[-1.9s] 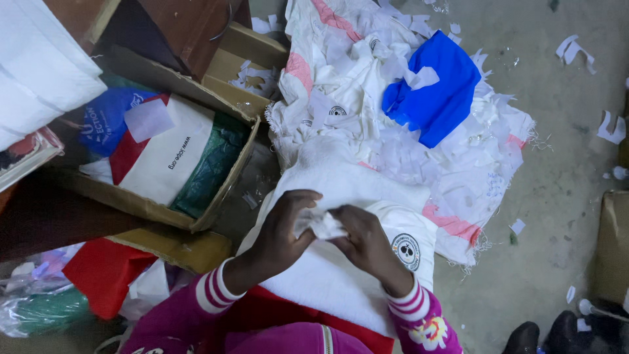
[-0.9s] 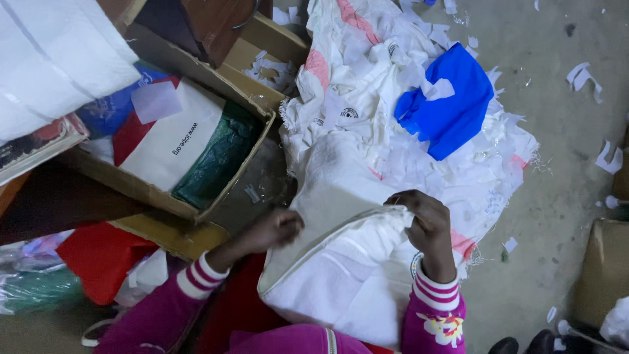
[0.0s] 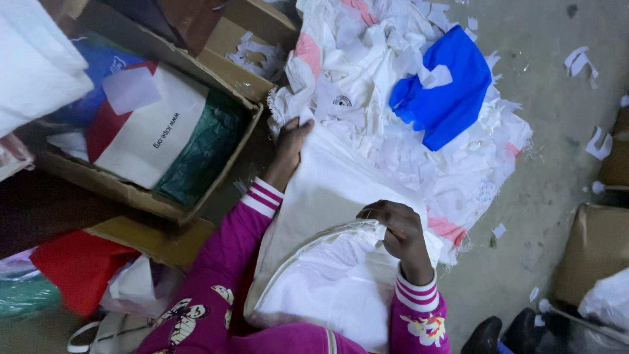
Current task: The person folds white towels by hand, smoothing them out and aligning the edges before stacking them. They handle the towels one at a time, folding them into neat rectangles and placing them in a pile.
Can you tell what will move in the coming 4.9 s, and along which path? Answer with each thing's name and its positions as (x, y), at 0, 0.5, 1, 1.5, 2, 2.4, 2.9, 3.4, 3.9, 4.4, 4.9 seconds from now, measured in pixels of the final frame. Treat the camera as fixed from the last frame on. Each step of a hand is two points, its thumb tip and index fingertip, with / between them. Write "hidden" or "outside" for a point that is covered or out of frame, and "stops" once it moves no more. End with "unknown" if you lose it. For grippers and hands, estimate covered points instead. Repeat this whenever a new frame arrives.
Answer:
large white towel: (329, 241) (328, 248) (332, 243) (332, 248) (335, 244) (336, 242) (350, 276) (353, 276) (357, 276) (360, 276) (361, 281)
left hand: (320, 119)/(317, 117) (313, 154)/(310, 158) (327, 130)/(325, 118) (322, 156)/(321, 168) (321, 145)/(321, 146) (344, 157)/(353, 145) (378, 229)/(397, 231) (370, 238)/(401, 224) (393, 241)/(400, 228) (379, 230)/(403, 225) (387, 241)/(405, 248)
right hand: (373, 226)/(363, 226) (375, 229)/(360, 224) (379, 233)/(368, 232) (384, 236)/(369, 231) (383, 236)/(368, 230) (397, 231)/(385, 222) (415, 240)/(412, 229) (410, 252)/(404, 257) (404, 250)/(397, 253) (406, 250)/(405, 255) (422, 248)/(407, 254)

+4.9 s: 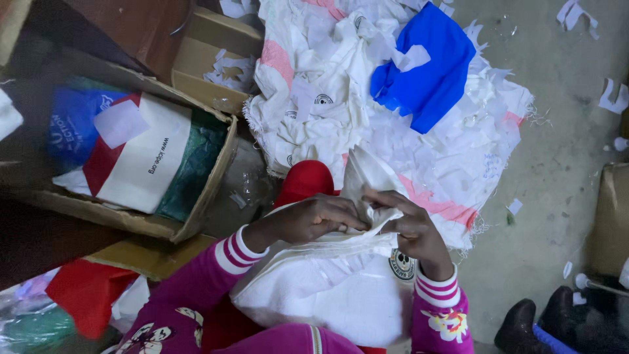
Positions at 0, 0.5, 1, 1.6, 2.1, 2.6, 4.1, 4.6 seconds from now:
large white towel: (329, 275) (326, 275) (336, 272) (511, 113) (347, 240) (327, 245) stops
left hand: (350, 231)/(368, 236) (349, 220)/(357, 214) (317, 268)/(326, 266) (391, 70)/(375, 27) (259, 255)/(252, 274) (236, 344)/(253, 335) (279, 219)/(287, 193) (272, 204)/(266, 186)
right hand: (392, 233)/(374, 241) (368, 230)/(372, 218) (442, 262)/(418, 249) outside (446, 310)/(438, 306) outside (396, 266)/(388, 242) (412, 252)/(422, 233)

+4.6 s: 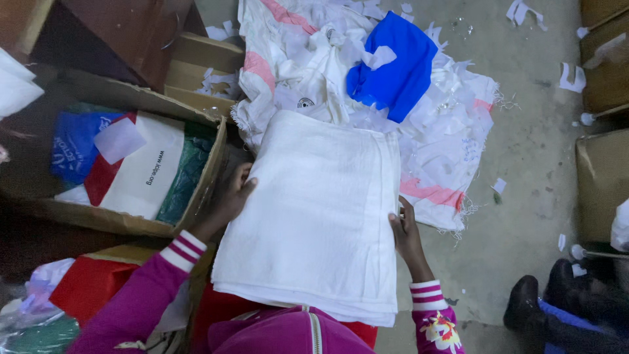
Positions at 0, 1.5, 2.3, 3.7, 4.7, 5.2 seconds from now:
large white towel: (314, 216) (322, 193) (326, 196) (280, 149) outside outside
left hand: (262, 181)/(257, 169) (265, 193)/(257, 179) (318, 173)/(312, 143) (110, 194)/(119, 154) outside outside
right hand: (396, 217)/(405, 202) (404, 212)/(401, 212) (379, 195)/(379, 172) (351, 149)/(347, 129) outside outside

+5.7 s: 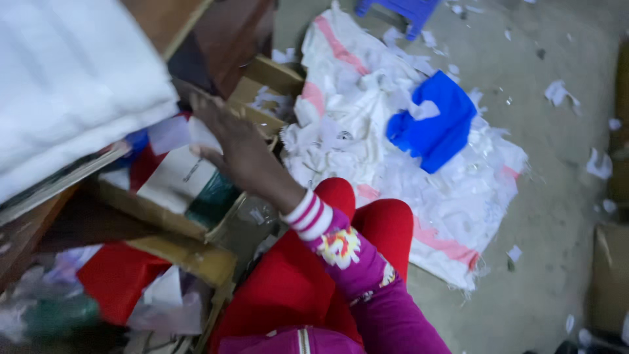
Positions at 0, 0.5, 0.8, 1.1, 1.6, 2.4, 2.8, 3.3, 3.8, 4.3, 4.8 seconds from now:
white hand towel with round logo: hidden (349, 167) (345, 166) (339, 175) (388, 125) (409, 191) (417, 175) (419, 169) (425, 193) (424, 141) (354, 254)
left hand: (139, 326)/(115, 306) (355, 191)/(350, 170) (347, 173)/(345, 174) (342, 198)/(342, 196) (420, 165)/(402, 174) (356, 137)/(364, 133) (355, 122)/(368, 117) (391, 133)/(397, 124) (423, 220)/(425, 184) (389, 93)/(397, 91) (287, 280)/(277, 291)
right hand: (191, 154)/(191, 108) (363, 198)/(355, 202) (367, 197)/(361, 200) (359, 198)/(355, 199) (416, 187)/(444, 175) (464, 222)/(462, 217) (468, 215)/(477, 205) (435, 227)/(452, 190) (488, 152)/(474, 174) (535, 167)/(520, 182) (406, 333)/(420, 345)

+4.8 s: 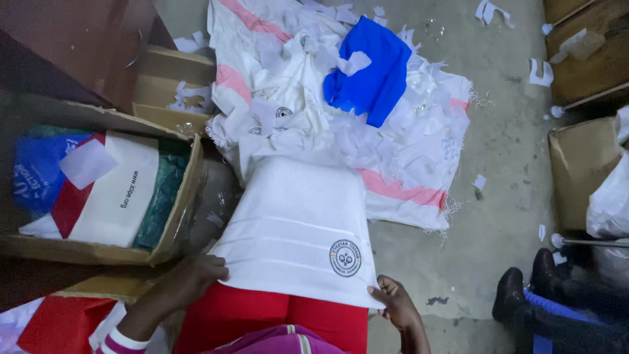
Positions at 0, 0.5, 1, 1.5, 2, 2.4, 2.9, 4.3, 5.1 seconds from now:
white hand towel with round logo: (300, 231) (291, 250) (301, 217) stops
bunch of white hand towels: hidden hidden (277, 135) (288, 139) (323, 156) (332, 163) (345, 140) (342, 157) (371, 145)
left hand: (224, 279)/(214, 295) (193, 310)/(184, 310) (285, 156)/(286, 159) (302, 123)/(302, 128) (347, 116)/(353, 121) (300, 110)/(277, 92) (333, 158)/(342, 163) (329, 129)/(326, 129) (367, 147)/(375, 149)
right hand: (368, 293)/(384, 300) (383, 331)/(371, 328) (341, 233)/(352, 211) (355, 212)/(363, 196) (331, 177)/(330, 173) (344, 195)/(350, 184) (341, 171)/(345, 170) (356, 163)/(356, 166) (345, 174)/(356, 175)

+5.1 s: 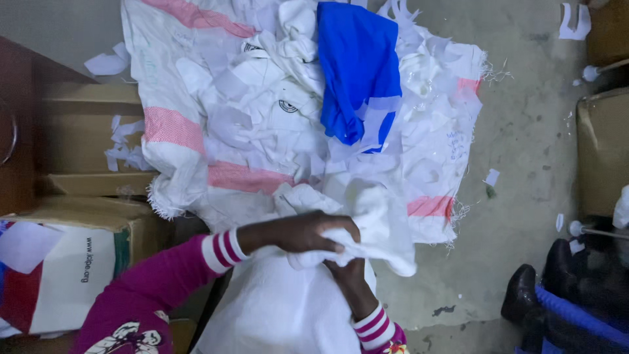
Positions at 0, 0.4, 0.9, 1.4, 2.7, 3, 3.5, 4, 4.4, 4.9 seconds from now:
bunch of white hand towels: (354, 221) (335, 221) (337, 239) (330, 222) (339, 236) (325, 227) (330, 223) (362, 184) (318, 113) (271, 151)
white hand towel with round logo: (280, 108) (280, 108) (280, 108) (280, 108) (271, 124) (274, 77) (298, 119) (157, 184) (3, 227) (73, 319)
left hand: (344, 257)/(357, 248) (324, 244)/(351, 245) (261, 118)/(259, 111) (160, 145)/(176, 122) (266, 143)/(260, 136) (255, 60)/(260, 57) (303, 134)/(309, 119) outside outside outside
right hand: (325, 253)/(340, 247) (367, 248)/(365, 234) (360, 266)/(374, 253) (358, 246)/(368, 232) (361, 248)/(353, 250) (357, 237)/(351, 229) (346, 222)/(348, 217) (340, 170)/(345, 157) (300, 129)/(309, 107) (314, 87)/(342, 65)

